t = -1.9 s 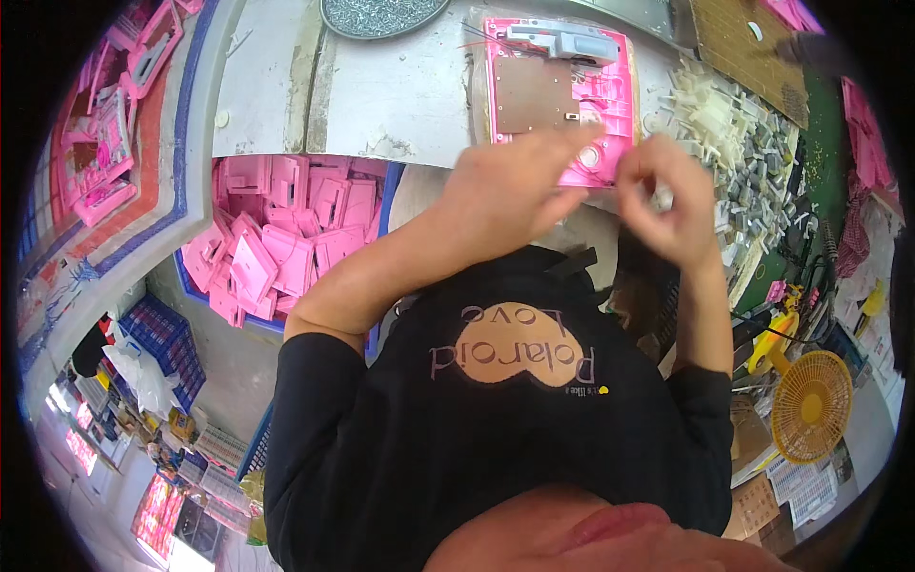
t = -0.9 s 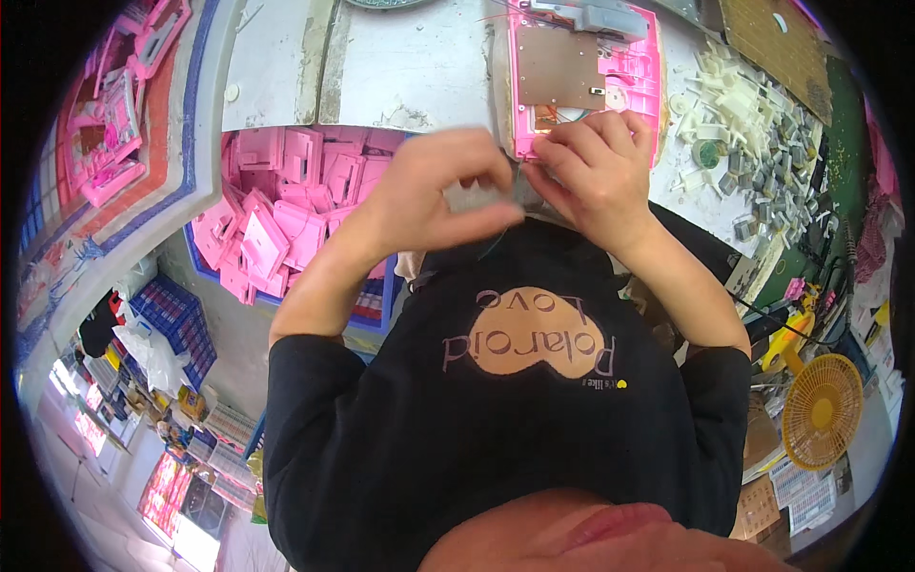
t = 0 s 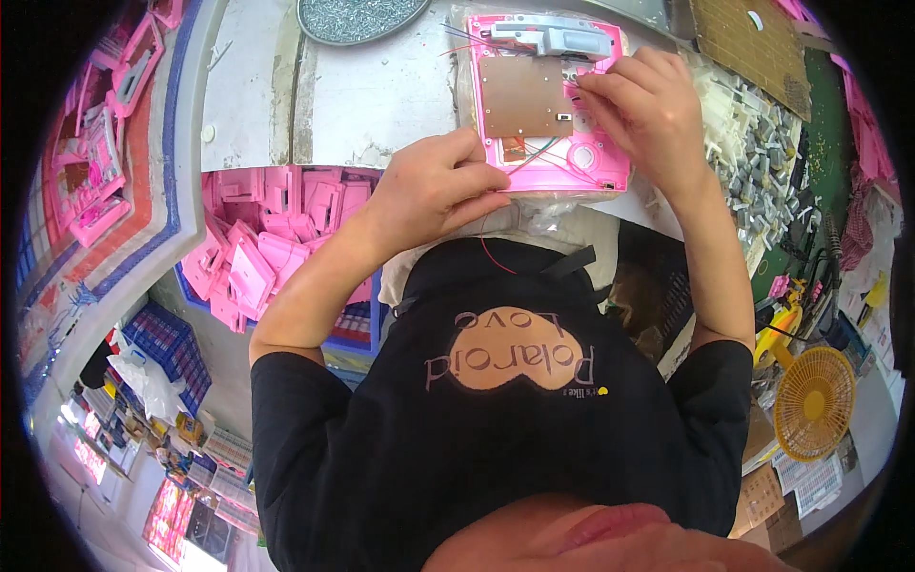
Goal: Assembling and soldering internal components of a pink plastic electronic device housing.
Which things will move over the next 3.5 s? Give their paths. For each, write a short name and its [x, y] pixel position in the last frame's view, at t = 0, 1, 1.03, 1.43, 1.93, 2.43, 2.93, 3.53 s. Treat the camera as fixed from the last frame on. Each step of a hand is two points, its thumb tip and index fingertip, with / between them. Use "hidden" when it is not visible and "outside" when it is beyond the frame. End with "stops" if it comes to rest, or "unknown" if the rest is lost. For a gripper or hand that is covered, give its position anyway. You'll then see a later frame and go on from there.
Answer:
right hand: [588, 96]/[587, 83] [613, 106]/[576, 84] [612, 106]/[575, 84] [601, 97]/[580, 76] [600, 87]/[599, 77] [578, 72]/[586, 76] stops

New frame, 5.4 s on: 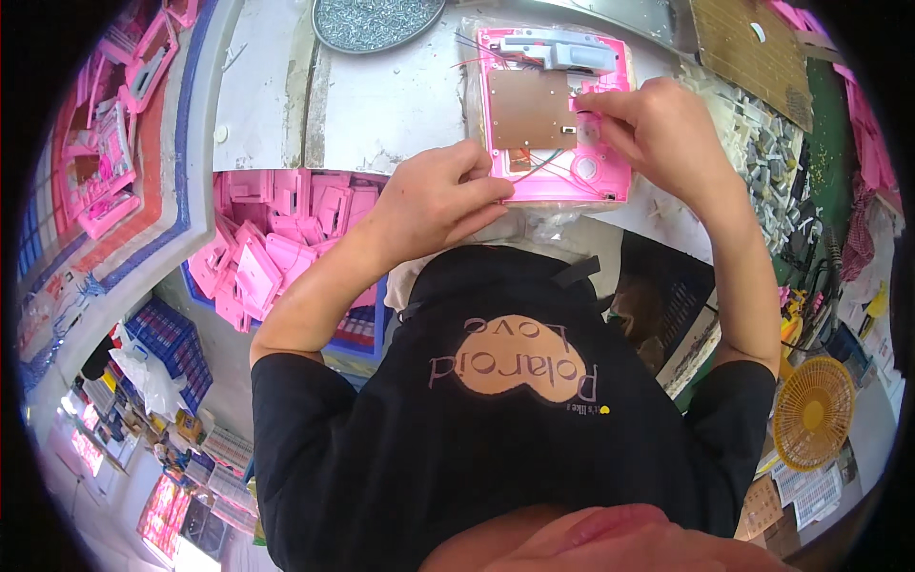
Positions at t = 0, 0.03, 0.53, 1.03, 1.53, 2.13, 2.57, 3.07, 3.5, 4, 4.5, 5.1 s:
left hand: [497, 209]/[508, 191] [497, 209]/[508, 192] [499, 210]/[508, 192] [476, 199]/[489, 181] [458, 200]/[471, 182] [448, 213]/[469, 187] [447, 206]/[472, 177] [439, 207]/[451, 186] [422, 200]/[428, 186] [439, 200]/[451, 186] [526, 203]/[539, 186] [552, 154]/[565, 135]
right hand: [603, 124]/[590, 105] [604, 123]/[592, 105] [622, 113]/[599, 96] [717, 182]/[709, 161] [806, 128]/[801, 115] [802, 119]/[801, 107] [724, 187]/[724, 176] unknown

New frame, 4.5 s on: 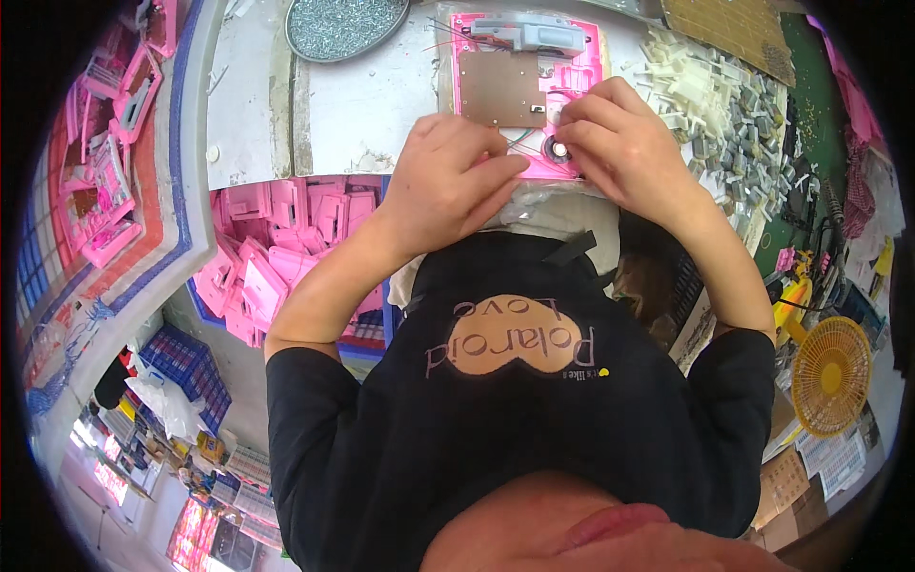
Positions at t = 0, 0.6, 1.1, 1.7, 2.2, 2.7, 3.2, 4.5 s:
white plastic latch piece: hidden hidden [692, 81] [716, 58] [609, 184] [671, 178] [680, 175] [554, 110]
left hand: [510, 185]/[520, 167] [527, 133]/[537, 113] outside outside [546, 142]/[550, 132] [575, 96]/[575, 81] [576, 115]/[573, 102] [526, 100]/[520, 93]
right hand: [577, 151]/[568, 133] [673, 130]/[666, 119] [707, 108]/[698, 97] [696, 76]/[702, 37] [608, 195]/[613, 164] [679, 194]/[669, 156] [683, 191]/[678, 156] [575, 130]/[572, 100]

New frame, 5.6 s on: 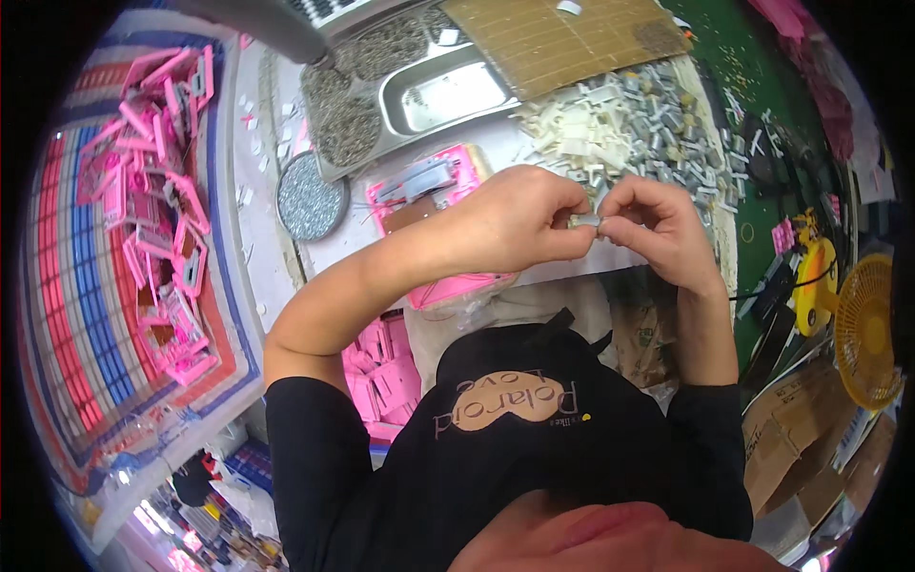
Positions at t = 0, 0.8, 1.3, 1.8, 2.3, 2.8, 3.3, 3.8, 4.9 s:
small grey metal motor: [583, 222] [650, 241] [640, 224] [619, 210] [628, 222] [639, 215] [590, 203] [546, 229] [512, 259]
left hand: [585, 238]/[569, 230] [631, 42]/[618, 40] [634, 37]/[622, 29] [631, 39]/[623, 33] [630, 35]/[624, 33] [631, 32]/[622, 30] [625, 25]/[617, 20] [510, 282]/[510, 264] [501, 290]/[484, 261]
right hand: [602, 225]/[606, 220] [671, 241]/[669, 242] [652, 241]/[657, 235] [628, 229]/[630, 219] [636, 239]/[640, 226] [645, 230]/[649, 219] [609, 215]/[584, 185] [553, 253]/[533, 207] [519, 279]/[500, 230]

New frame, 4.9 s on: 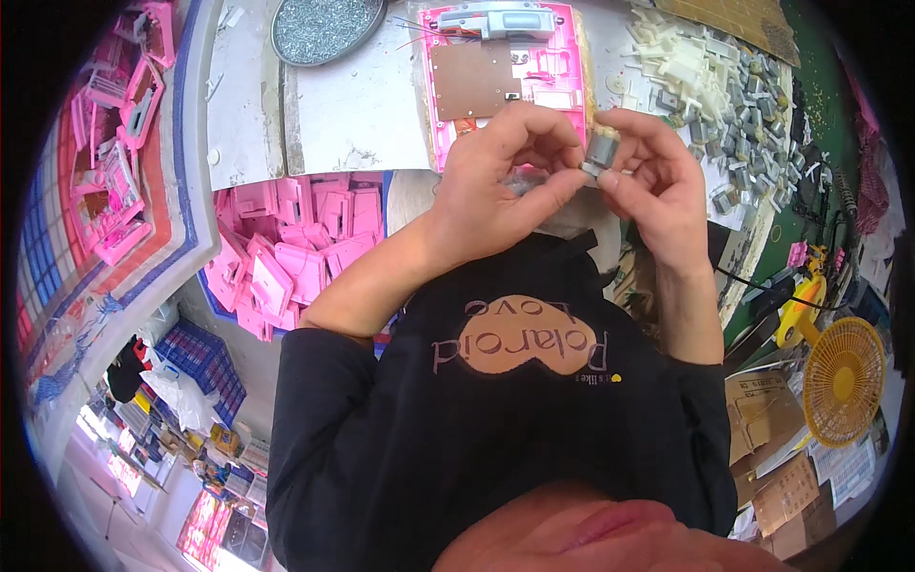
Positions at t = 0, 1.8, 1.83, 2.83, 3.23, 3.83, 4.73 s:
small grey metal motor: [602, 149] [606, 75] [589, 73] hidden hidden [544, 66] hidden
thin orange wire: [415, 41] [415, 41] [415, 41] [476, 67] [464, 61] [482, 77] [542, 48]
left hand: [571, 178]/[571, 137] [531, 116]/[537, 107] [522, 122]/[526, 113] [471, 98]/[467, 95] [447, 85]/[456, 69] [463, 107]/[458, 81] [473, 91]/[463, 42]
right hand: [599, 174]/[594, 112] [608, 88]/[603, 55] [600, 86]/[593, 53] [514, 57]/[495, 41] [481, 53]/[471, 46] [556, 60]/[551, 45] [545, 54]/[538, 40]

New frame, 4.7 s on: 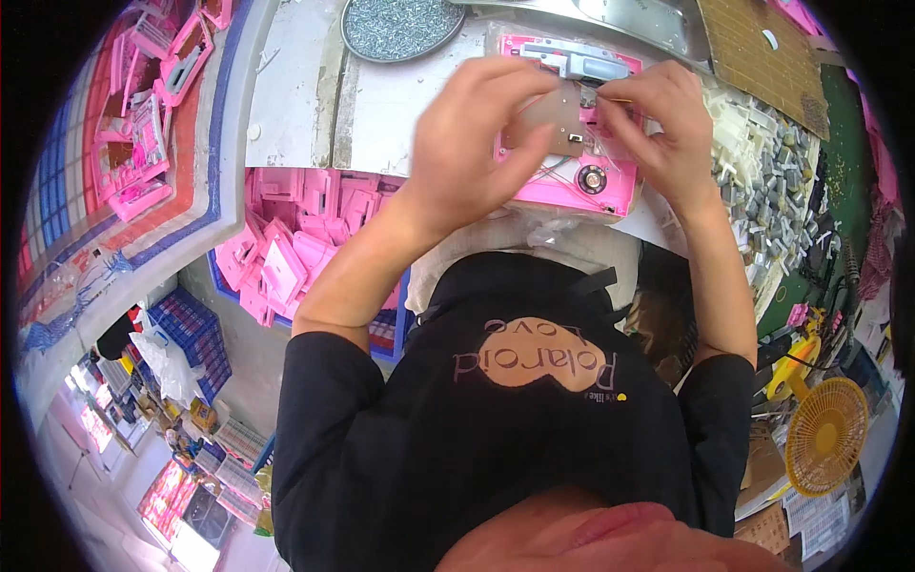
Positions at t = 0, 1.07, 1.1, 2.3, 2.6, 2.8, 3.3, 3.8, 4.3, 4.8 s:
black-handled soldering iron: hidden hidden hidden [678, 215] [684, 223] [693, 223] [707, 227] [691, 209] [682, 205] [670, 202]
thin orange wire: [612, 99] [609, 114] [609, 114] [615, 119] [616, 119] [615, 119] hidden hidden hidden hidden
left hand: [543, 126]/[549, 80] [604, 121]/[601, 115] [604, 121]/[601, 115] [607, 118]/[601, 113] [607, 118]/[602, 113] [603, 116]/[598, 112] [599, 124]/[601, 114] [602, 114]/[608, 107] stops
right hand: [609, 102]/[607, 88] [853, 335]/[852, 319] [850, 347]/[850, 330] [670, 231]/[682, 205] [678, 244]/[691, 220] [687, 248]/[700, 222] [700, 252]/[716, 228] [684, 229]/[696, 204] [677, 223]/[687, 201] [663, 220]/[675, 200]

